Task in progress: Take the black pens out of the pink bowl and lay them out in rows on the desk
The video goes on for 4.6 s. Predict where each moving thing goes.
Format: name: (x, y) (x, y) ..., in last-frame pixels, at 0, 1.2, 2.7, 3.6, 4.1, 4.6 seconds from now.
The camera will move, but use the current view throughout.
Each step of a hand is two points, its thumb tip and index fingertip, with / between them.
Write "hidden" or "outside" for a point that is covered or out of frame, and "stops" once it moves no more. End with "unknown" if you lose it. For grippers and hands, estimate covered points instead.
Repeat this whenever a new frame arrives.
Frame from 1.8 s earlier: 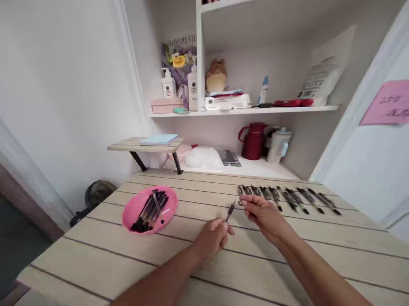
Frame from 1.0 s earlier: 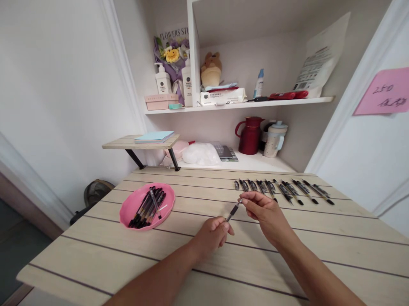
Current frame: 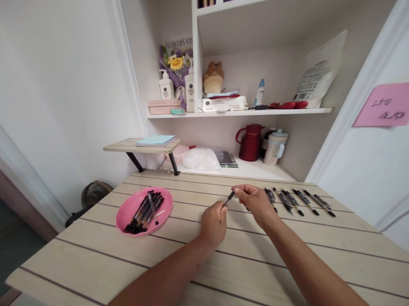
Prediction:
black gel pen: (228, 201) (231, 200) (229, 201) (219, 197) (230, 205) (232, 207)
clear pen cap with black clip: hidden hidden hidden hidden (251, 184) (239, 192)
left hand: (226, 208)/(230, 211) (229, 209)/(234, 214) (229, 211)/(233, 214) (220, 207)/(225, 215) (229, 214)/(233, 222) (230, 215)/(234, 224)
right hand: (234, 189)/(234, 193) (235, 190)/(231, 188) (233, 194)/(235, 195) (236, 197)/(233, 197) (246, 187)/(246, 183) (234, 197)/(235, 196)

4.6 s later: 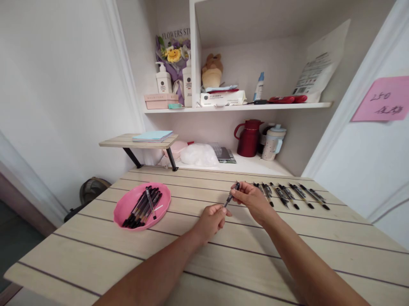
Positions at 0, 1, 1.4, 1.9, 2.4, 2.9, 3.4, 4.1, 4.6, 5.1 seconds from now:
black gel pen: (228, 201) (226, 203) (165, 183) (151, 199) (155, 205) (155, 205) (155, 205) (155, 205) hidden hidden
black gel pen: (240, 192) (240, 192) (240, 192) (240, 192) (240, 192) (238, 197) (210, 202) (227, 203) (235, 209) (235, 208)
clear pen cap with black clip: (236, 187) (233, 192) (174, 174) (161, 190) hidden hidden hidden hidden hidden hidden
left hand: (227, 209)/(231, 217) (225, 210)/(229, 212) (183, 191)/(184, 190) (153, 207)/(151, 208) unknown
right hand: (231, 192)/(232, 191) (227, 194)/(227, 196) (227, 198)/(227, 207) (225, 202)/(226, 210) (238, 200)/(242, 204) (238, 203)/(241, 208) (242, 194)/(246, 192) unknown

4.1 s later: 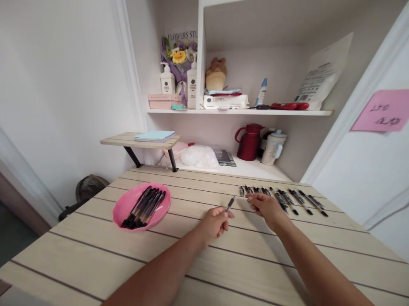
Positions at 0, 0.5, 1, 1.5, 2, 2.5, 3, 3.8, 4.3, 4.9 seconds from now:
black gel pen: (229, 207) (236, 212) (236, 212) (234, 213) (235, 212) (236, 211) (235, 212) (227, 204) (222, 199) (228, 201)
left hand: (228, 214)/(233, 219) (235, 221)/(239, 226) (235, 221)/(239, 226) (233, 221)/(239, 223) (235, 221)/(240, 223) (234, 221)/(240, 223) (234, 221)/(239, 223) (227, 214)/(231, 217) (223, 208)/(227, 212) (226, 211)/(230, 216)

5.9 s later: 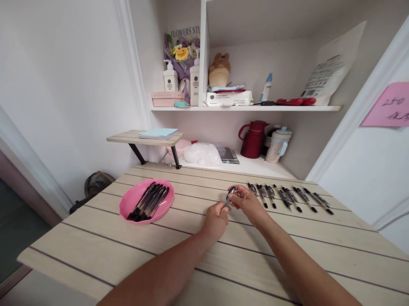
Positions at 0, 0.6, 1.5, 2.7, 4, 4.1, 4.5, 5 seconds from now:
black gel pen: (226, 203) (183, 185) (159, 201) hidden hidden hidden hidden hidden
black gel pen: (251, 188) (251, 188) (250, 192) hidden (245, 198) (245, 197) (245, 195) (243, 198)
clear pen cap with black clip: (231, 192) (190, 176) hidden hidden hidden hidden hidden hidden
left hand: (227, 210)/(231, 213) (182, 192)/(184, 187) (220, 205)/(220, 203) unknown
right hand: (228, 195)/(229, 192) (247, 221)/(252, 229) (252, 201)/(252, 202) (253, 186)/(251, 186) (247, 190)/(244, 189) (248, 190)/(244, 191) (249, 187)/(245, 188) (246, 190)/(247, 193)

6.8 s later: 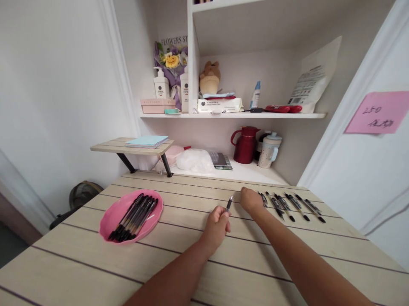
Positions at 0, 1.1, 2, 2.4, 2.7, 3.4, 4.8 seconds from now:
black gel pen: (228, 206) (232, 209) (231, 213) (217, 202) (188, 202) (130, 203) hidden
black gel pen: (259, 207) (259, 207) (259, 207) (259, 207) (259, 207) (259, 207) (216, 217)
clear pen cap with black clip: hidden (240, 195) (236, 203) (221, 193) hidden hidden hidden
left hand: (229, 214)/(229, 217) (231, 216)/(233, 219) (232, 217)/(232, 217) (213, 205)/(218, 208) unknown
right hand: (240, 199)/(239, 196) (240, 196)/(241, 196) (233, 205)/(233, 201) (235, 208)/(233, 214) (229, 216)/(229, 221) (230, 216)/(230, 219) (259, 206)/(254, 201)

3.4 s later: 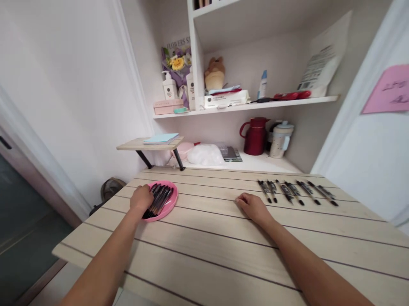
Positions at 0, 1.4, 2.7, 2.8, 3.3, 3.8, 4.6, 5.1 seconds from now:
black gel pen: (265, 191) (223, 197) (237, 195) stops
left hand: (153, 192)/(153, 192) (225, 194)/(229, 201) (238, 204)/(240, 213) stops
right hand: (239, 200)/(239, 203) (268, 191)/(263, 188) (242, 185)/(243, 180) (242, 185)/(242, 180) (239, 186)/(241, 182) (238, 186)/(242, 192) stops

